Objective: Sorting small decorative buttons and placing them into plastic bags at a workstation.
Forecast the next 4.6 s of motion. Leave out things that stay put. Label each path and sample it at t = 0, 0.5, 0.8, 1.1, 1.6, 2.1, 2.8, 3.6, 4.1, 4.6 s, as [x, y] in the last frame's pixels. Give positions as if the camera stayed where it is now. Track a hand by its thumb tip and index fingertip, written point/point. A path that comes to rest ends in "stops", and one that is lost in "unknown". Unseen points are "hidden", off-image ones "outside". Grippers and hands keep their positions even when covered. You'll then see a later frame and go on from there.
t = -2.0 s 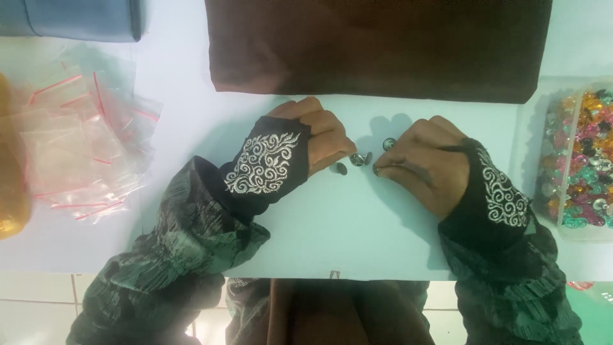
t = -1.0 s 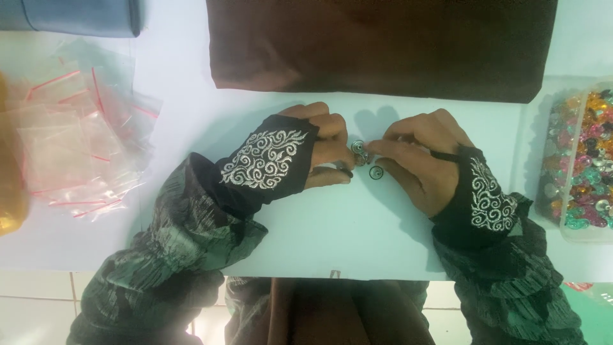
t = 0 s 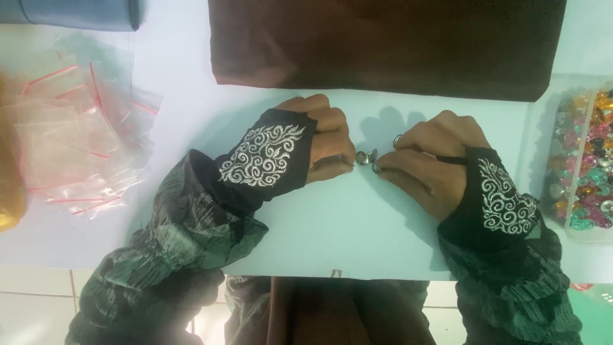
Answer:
round silver button: [350, 166] [352, 163] [354, 165] [355, 165] [367, 170] hidden hidden hidden hidden hidden
left hand: [355, 159]/[343, 156] [358, 164]/[350, 156] [361, 171]/[367, 154] [360, 170]/[368, 154] [352, 174]/[370, 147] outside outside outside outside outside
right hand: [380, 168]/[386, 162] [406, 151]/[403, 143] [404, 151]/[396, 139] [405, 155]/[399, 150] [408, 158]/[403, 151] outside outside outside outside [598, 157]/[594, 144]

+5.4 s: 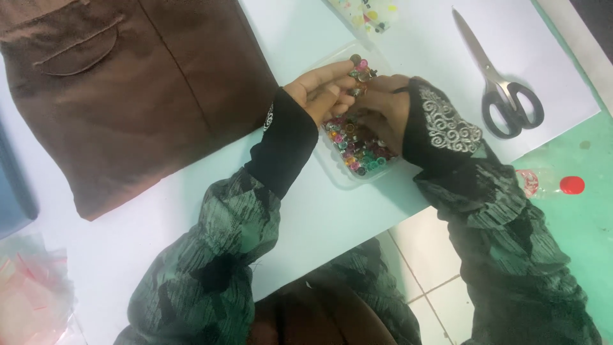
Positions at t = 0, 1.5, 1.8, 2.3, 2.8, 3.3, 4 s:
bunch of silver buttons: [337, 94] hidden hidden hidden hidden hidden [209, 205]
left hand: [335, 87]/[350, 65] [327, 82]/[335, 61] [327, 86]/[344, 64] [345, 107]/[351, 108] [349, 117]/[353, 112] [360, 116]/[350, 128] [202, 207]/[203, 194]
right hand: [359, 112]/[348, 111] [352, 97]/[350, 88] [368, 103]/[355, 99] [359, 129]/[356, 117] [362, 102]/[360, 105] [370, 100]/[367, 107] [225, 208]/[231, 209]

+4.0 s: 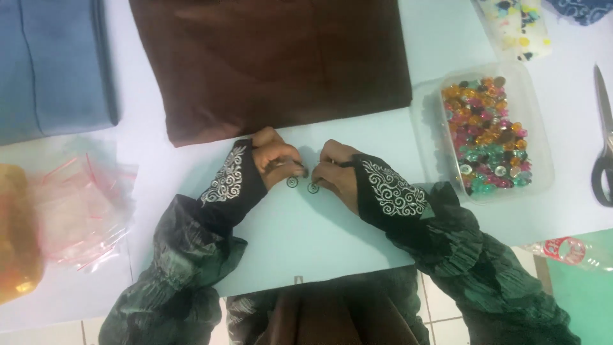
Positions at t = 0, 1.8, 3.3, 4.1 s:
left hand: [295, 171]/[298, 159] [472, 139]/[492, 105] [479, 152]/[473, 140] [502, 146]/[485, 120]
right hand: [320, 180]/[322, 182] [459, 120]/[446, 104] [487, 116]/[482, 113] [500, 122]/[490, 102]

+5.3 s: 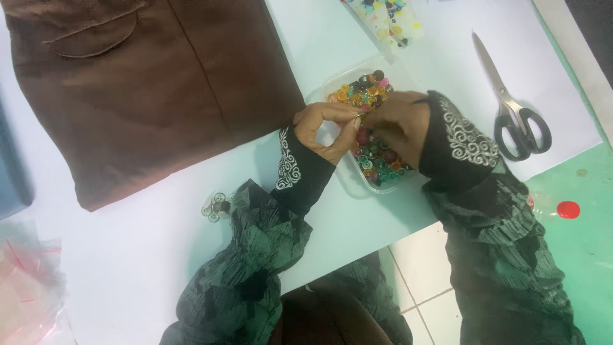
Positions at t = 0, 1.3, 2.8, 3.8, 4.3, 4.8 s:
left hand: [363, 130]/[358, 124] [353, 119]/[343, 107] [353, 127]/[346, 112] [357, 125]/[349, 115] [362, 126]/[357, 117] [321, 149]/[319, 143]
right hand: [364, 133]/[361, 130] [380, 92]/[378, 81] [414, 112]/[400, 115] [440, 157]/[435, 144] [400, 143]/[398, 130] [360, 151]/[360, 142]

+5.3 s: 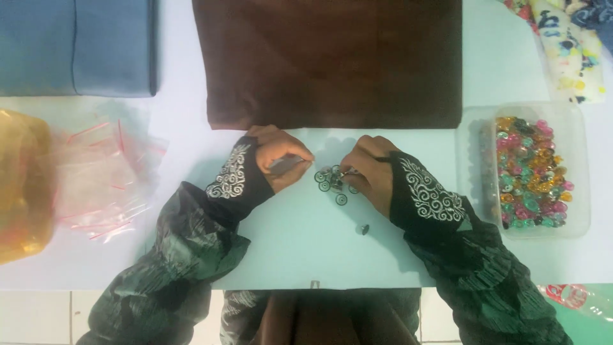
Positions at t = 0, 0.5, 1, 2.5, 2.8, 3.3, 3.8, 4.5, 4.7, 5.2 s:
bunch of silver buttons: [334, 177] [334, 177] [355, 176] [316, 175] stops
round silver button: hidden hidden hidden hidden hidden [374, 161] [390, 167] hidden hidden hidden
round silver button: hidden hidden hidden hidden [348, 170] [348, 170] [348, 170] [347, 158] [341, 158] [342, 149]
round silver button: hidden hidden hidden hidden [361, 174] [361, 174] [361, 174] [361, 174] [359, 175] [350, 163]
round silver button: [364, 229] [364, 229] [357, 204] [361, 193] stops
left hand: [311, 157]/[310, 162] [331, 204]/[335, 153] [365, 206]/[364, 141] [320, 179]/[337, 152] [318, 178]/[336, 154] [316, 176]/[334, 155] [316, 178]/[333, 156] [315, 180]/[332, 157] [314, 177]/[331, 155] [314, 181]/[331, 160]
right hand: [345, 176]/[349, 172] [364, 213]/[354, 153] [361, 178]/[355, 161] [335, 176]/[333, 164] [361, 158]/[356, 155] [381, 165]/[387, 165] [376, 168]/[373, 159] [346, 143]/[343, 142] [354, 166]/[346, 150] [338, 155]/[334, 145]

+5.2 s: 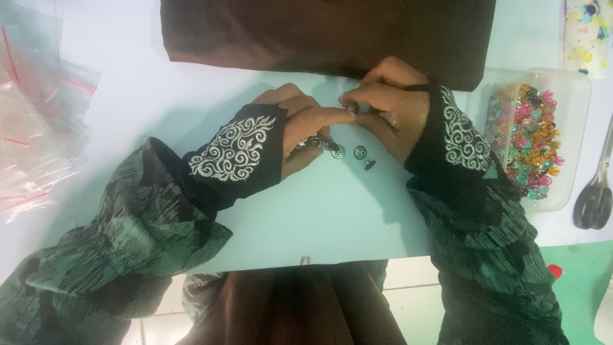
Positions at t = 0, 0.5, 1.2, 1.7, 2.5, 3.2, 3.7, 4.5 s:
bunch of silver buttons: [316, 142] [324, 148] [317, 148] [304, 143] [297, 140] stops
round silver button: [360, 125] [353, 109] stops
round silver button: [360, 152] [360, 152] [358, 156] [353, 145] [344, 125] stops
round silver button: [370, 165] [368, 169] [337, 154] [337, 154] [337, 154] [342, 155] [367, 152] [407, 148]
round silver button: [338, 151] [339, 152] [335, 121] stops
left hand: [319, 145]/[346, 121] [326, 149]/[333, 144] [323, 152]/[329, 144] [320, 162]/[323, 135] [311, 159]/[312, 131] [313, 154]/[315, 132] [313, 161]/[317, 129] [310, 148]/[307, 136]
right hand: [349, 114]/[346, 100] [375, 168]/[372, 162] [355, 181]/[359, 154] [336, 129]/[335, 123] [362, 167]/[357, 163] [344, 154]/[346, 150] [391, 154]/[388, 149] [345, 179]/[341, 175]

